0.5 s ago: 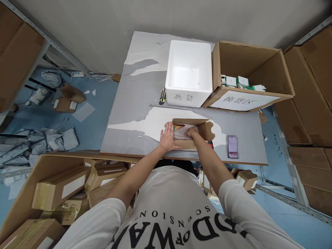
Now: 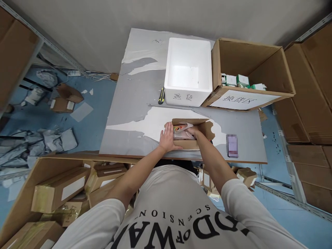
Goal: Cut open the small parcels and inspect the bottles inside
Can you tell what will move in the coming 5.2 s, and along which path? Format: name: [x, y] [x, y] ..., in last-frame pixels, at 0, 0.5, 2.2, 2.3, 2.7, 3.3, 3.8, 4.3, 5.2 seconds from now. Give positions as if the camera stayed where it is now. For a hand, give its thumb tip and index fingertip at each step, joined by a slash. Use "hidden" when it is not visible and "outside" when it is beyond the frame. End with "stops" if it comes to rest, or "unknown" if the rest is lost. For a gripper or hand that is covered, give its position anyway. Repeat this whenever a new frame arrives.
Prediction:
small open cardboard box: [190, 134] [191, 134] hidden hidden [205, 138] stops
white foam wrapping sheet: [186, 132] [189, 131] [215, 135] [204, 130] [210, 136] [228, 135] [242, 132] stops
flat orange printed packet: [179, 127] [182, 126] hidden [212, 128] [274, 140] [245, 132] [209, 129] [201, 126] [205, 128]
left hand: [182, 147]/[173, 125] [183, 141]/[172, 124] [191, 128]/[188, 125] [182, 122]/[182, 124] [197, 137]/[201, 136] [220, 122]/[221, 120] [202, 137]/[200, 132] [208, 146]/[205, 134] [199, 143]/[194, 130]

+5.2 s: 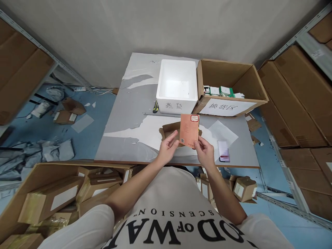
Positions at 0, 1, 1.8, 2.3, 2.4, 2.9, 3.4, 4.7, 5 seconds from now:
small open cardboard box: [173, 131] [173, 131] [179, 130] [181, 132] [181, 134] [177, 131] [177, 137] stops
flat orange printed packet: [189, 130] [180, 130] [186, 100] [180, 96] stops
red and black utility knife: [199, 134] [199, 134] [199, 134] [199, 134] [199, 134] [199, 134] [199, 134] [199, 138] [190, 127]
left hand: [180, 142]/[179, 132] [177, 135]/[179, 133] [168, 145]/[169, 139] [163, 151]/[163, 144] [166, 152]/[166, 146] [160, 148]/[156, 139] [164, 140]/[158, 133] [169, 142]/[173, 140] [171, 145]/[173, 141]
right hand: [194, 142]/[192, 135] [192, 136]/[190, 132] [189, 97]/[189, 97] [199, 143]/[198, 138] [194, 144]/[194, 139] [196, 148]/[196, 137] [190, 143]/[192, 136] [198, 145]/[202, 138] [193, 137]/[192, 126]

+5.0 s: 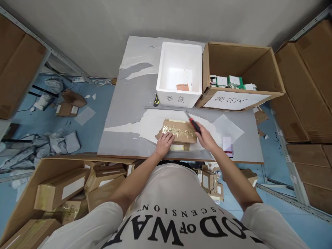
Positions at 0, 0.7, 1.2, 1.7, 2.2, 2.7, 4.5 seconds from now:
small open cardboard box: [178, 133] [177, 134] [179, 135] [181, 134] [181, 134] [180, 136] [235, 179]
red and black utility knife: [194, 124] [175, 129] [190, 131] [214, 137] [207, 137] [206, 142] [206, 142]
left hand: [172, 141]/[175, 137] [172, 140]/[176, 137] [173, 141]/[176, 137] [173, 141]/[176, 137] [174, 139]/[175, 136] [171, 139]/[165, 132] [237, 184]/[232, 167]
right hand: [196, 134]/[195, 122] [182, 133]/[173, 129] [198, 134]/[187, 132] [226, 143]/[211, 136] [206, 147]/[206, 139] [199, 141]/[195, 136] [279, 206]/[281, 199]

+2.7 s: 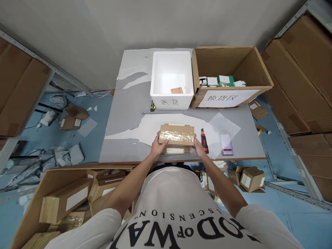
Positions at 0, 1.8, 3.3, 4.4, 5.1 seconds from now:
small open cardboard box: [177, 137] [235, 175] hidden hidden hidden
taped cardboard parcel with white labels: [103, 205] [103, 205] [103, 205] [101, 218] [102, 208]
left hand: [168, 141]/[163, 135] [237, 180]/[232, 164] [107, 214]/[94, 205] [114, 227]/[125, 206] unknown
right hand: [196, 140]/[193, 136] [282, 199]/[285, 192] [133, 161]/[131, 147] [95, 228]/[88, 230] [88, 212]/[85, 210]

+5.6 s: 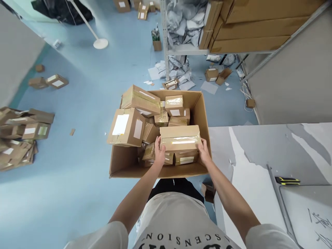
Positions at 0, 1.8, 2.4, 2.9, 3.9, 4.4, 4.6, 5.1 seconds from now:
taped cardboard parcel with white labels: [180, 139] outside outside outside outside outside outside outside
left hand: [164, 145]/[161, 138] outside/[285, 235] [271, 237]/[269, 217] [250, 227]/[256, 208] [261, 221]/[258, 213] [256, 217]/[252, 209] [241, 216]/[243, 207] [254, 228]/[250, 218]

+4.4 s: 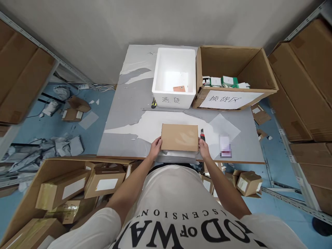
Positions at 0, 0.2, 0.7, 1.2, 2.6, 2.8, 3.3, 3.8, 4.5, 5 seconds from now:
left hand: [161, 141]/[162, 137] [163, 150]/[162, 143] [163, 148]/[164, 143] [163, 137]/[163, 137] [164, 150]/[163, 141] [164, 149]/[164, 142] [161, 147]/[162, 141] [164, 139]/[163, 135] [162, 151]/[161, 142] [163, 148]/[163, 141]
right hand: [200, 140]/[197, 139] [196, 151]/[197, 143] [196, 149]/[196, 143] [198, 138]/[197, 141] [193, 151]/[196, 143] [193, 151]/[196, 144] [193, 149]/[194, 144] [195, 137]/[195, 141] [194, 152]/[196, 142] [194, 147]/[195, 143]

